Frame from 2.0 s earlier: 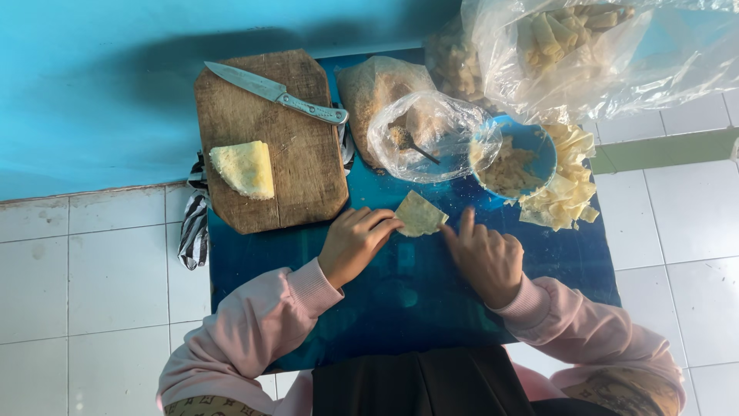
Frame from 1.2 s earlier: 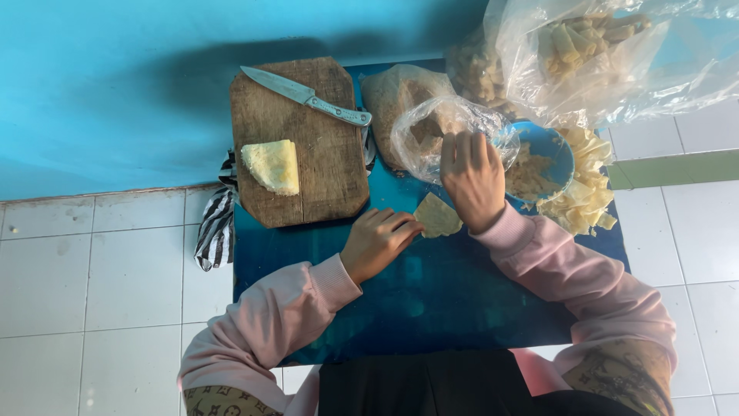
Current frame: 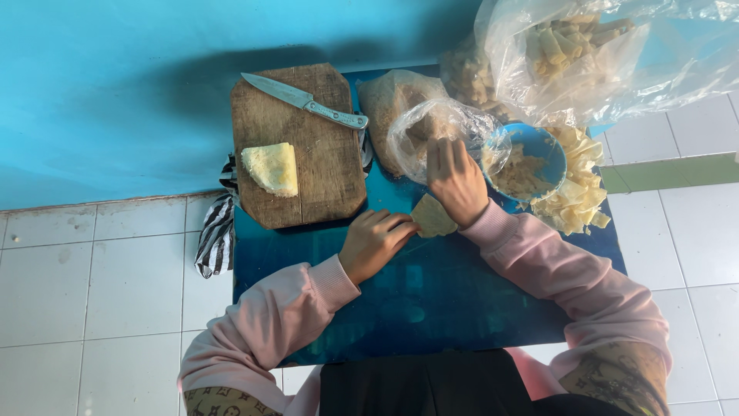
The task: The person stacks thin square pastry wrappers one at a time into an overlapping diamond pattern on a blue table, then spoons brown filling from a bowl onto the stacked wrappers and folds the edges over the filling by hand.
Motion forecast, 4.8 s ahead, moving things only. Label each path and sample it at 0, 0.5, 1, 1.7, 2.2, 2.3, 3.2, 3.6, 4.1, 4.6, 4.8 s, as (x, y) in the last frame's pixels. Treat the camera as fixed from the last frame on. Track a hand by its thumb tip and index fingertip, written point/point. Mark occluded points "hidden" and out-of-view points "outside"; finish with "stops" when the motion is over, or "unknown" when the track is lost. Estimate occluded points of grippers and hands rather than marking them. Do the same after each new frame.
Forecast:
small metal spoon: hidden (412, 133) (416, 138) (408, 172) (409, 176) (409, 178) hidden hidden (410, 112) (411, 110) (431, 129)
pastry wrapper with brown filling: (432, 216) (418, 194) (395, 164) (398, 159) (393, 159) (394, 163) (409, 166) (411, 167) (419, 170) (415, 166) (410, 158)
left hand: (411, 235)/(414, 228) (401, 211)/(399, 206) (374, 182)/(370, 176) (380, 170)/(379, 162) (374, 170)/(373, 164) (375, 175)/(374, 170) (389, 177)/(390, 171) (391, 178)/(392, 171) (398, 182)/(398, 174) (395, 177)/(395, 170) (389, 169)/(388, 164)
right hand: (445, 162)/(437, 132) (433, 147)/(419, 133) (429, 125)/(427, 119) (432, 171)/(416, 147) (429, 176)/(414, 153) (429, 178)/(413, 156) (418, 126)/(409, 106) (423, 127)/(410, 101) (425, 119)/(416, 96) (436, 115)/(422, 89) (448, 131)/(437, 106)

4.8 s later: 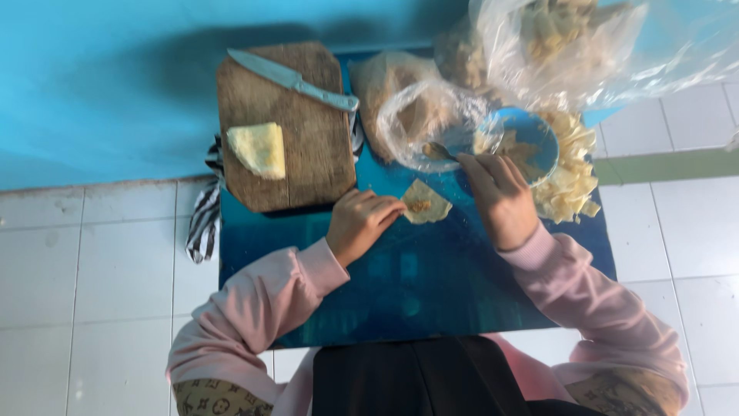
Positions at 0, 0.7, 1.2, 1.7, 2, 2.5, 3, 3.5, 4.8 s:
small metal spoon: (442, 153) (428, 190) (430, 193) (423, 199) (439, 146) (438, 167) stops
pastry wrapper with brown filling: (425, 203) (419, 190) (411, 187) (409, 189) (416, 195) (421, 196) (431, 183) (419, 168) (436, 188)
left hand: (401, 214)/(399, 209) (399, 199)/(397, 194) (392, 194)/(390, 190) (389, 198)/(388, 193) (395, 204)/(396, 198) (401, 206)/(405, 199) (421, 188)/(422, 175) (405, 187)/(413, 175) (419, 207)/(430, 197)
right hand: (474, 182)/(464, 156) (460, 204)/(442, 182) (456, 206)/(436, 185) (442, 210)/(422, 197) (458, 176)/(444, 151) (461, 185)/(441, 169) (455, 190)/(451, 181) (433, 170)/(433, 162) (452, 201)/(444, 190)

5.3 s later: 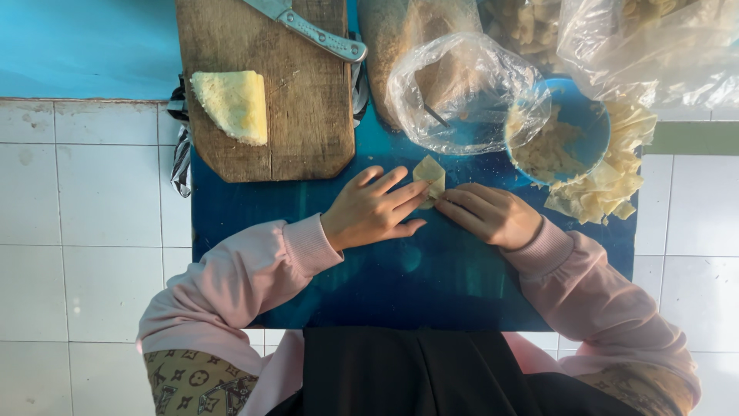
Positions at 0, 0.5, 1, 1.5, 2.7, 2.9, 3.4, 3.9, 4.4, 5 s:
pastry wrapper with brown filling: (430, 181) (436, 203) (441, 201) (443, 204) (450, 226) (446, 228) (451, 219) (453, 209) (446, 208) (443, 195)
left hand: (419, 219)/(420, 193) (425, 221)/(422, 217) (431, 214)/(428, 197) (429, 222)/(433, 209) (437, 231)/(432, 224) (433, 234)/(430, 227) (441, 231)/(435, 222) (445, 218)/(437, 213) (437, 217)/(429, 210) (437, 207)/(436, 196)
right hand: (459, 215)/(439, 195) (453, 226)/(447, 212) (458, 215)/(458, 205) (471, 231)/(455, 211) (470, 235)/(465, 229) (466, 238)/(460, 231) (468, 232)/(468, 221) (467, 216)/(480, 205) (458, 223)/(455, 209) (455, 204)/(451, 193)

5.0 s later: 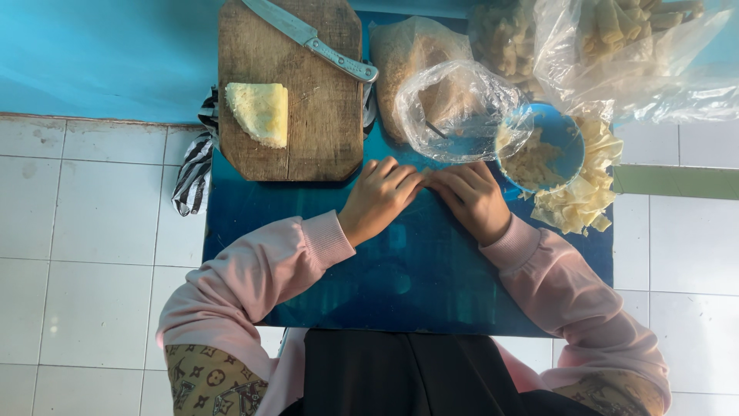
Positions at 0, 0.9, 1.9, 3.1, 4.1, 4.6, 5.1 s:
pastry wrapper with brown filling: (425, 177) (433, 157) (435, 168) hidden hidden hidden hidden
left hand: (420, 189)/(419, 178) (424, 166)/(424, 152) (421, 185)/(428, 167) outside/(466, 383) (343, 377)/(334, 341) (357, 377)/(347, 342) (387, 381)/(375, 345)
right hand: (435, 186)/(432, 175) (443, 165)/(439, 151) (436, 177)/(439, 161) (553, 155)/(568, 133) (361, 265)/(359, 239) (362, 263)/(360, 238) (375, 261)/(373, 237)

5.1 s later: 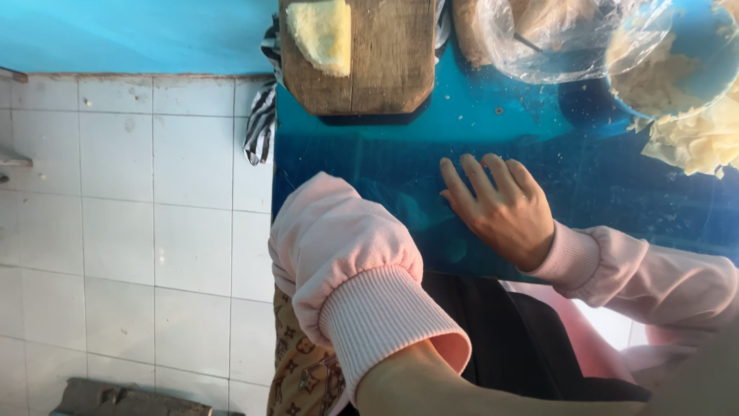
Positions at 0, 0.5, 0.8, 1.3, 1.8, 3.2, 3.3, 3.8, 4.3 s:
small stack of pastry wrappers: (321, 36) (321, 36) (321, 36) (350, 17) (342, 11) (516, 135) (512, 133) (491, 111) (482, 106)
left hand: (466, 329)/(451, 281) (523, 317)/(506, 260) (460, 262)/(434, 201) (347, 34)/(318, 21) (352, 33)/(327, 21) (473, 89)/(528, 115) (482, 103)/(521, 121) (473, 110)/(500, 110) (473, 111)/(495, 111)
right hand: (449, 192)/(448, 160) (454, 148)/(452, 114) (393, 69)/(385, 47) (374, 45)/(357, 36) (351, 23)/(345, 18) (556, 168)/(540, 155) (550, 168)/(535, 153) (497, 142)/(497, 122) (496, 130)/(496, 120)

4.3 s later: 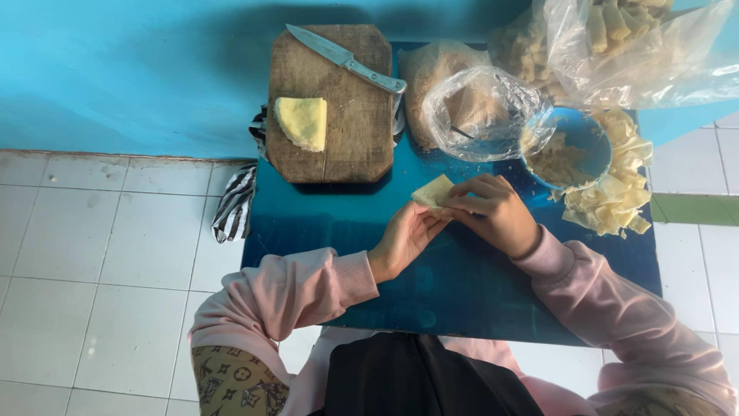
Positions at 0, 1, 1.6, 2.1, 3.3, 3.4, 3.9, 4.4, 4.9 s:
small stack of pastry wrappers: (434, 194) (446, 226) (440, 215) (440, 220) (430, 222) (429, 222) (432, 229) stops
thin pastry wrapper: hidden hidden (442, 206) (464, 204) hidden hidden hidden hidden hidden
left hand: (427, 198)/(447, 199) (437, 234)/(450, 230) (444, 228)/(450, 216) (442, 223)/(449, 217) (446, 235)/(444, 213) (443, 231)/(443, 213) (440, 233)/(443, 222) stops
right hand: (449, 216)/(448, 205) (495, 168)/(486, 170) (458, 223)/(456, 211) (480, 203)/(475, 198) (457, 227)/(454, 215) (458, 229)/(454, 217) (456, 232)/(456, 220) (457, 228)/(456, 218) (452, 226)/(458, 215)

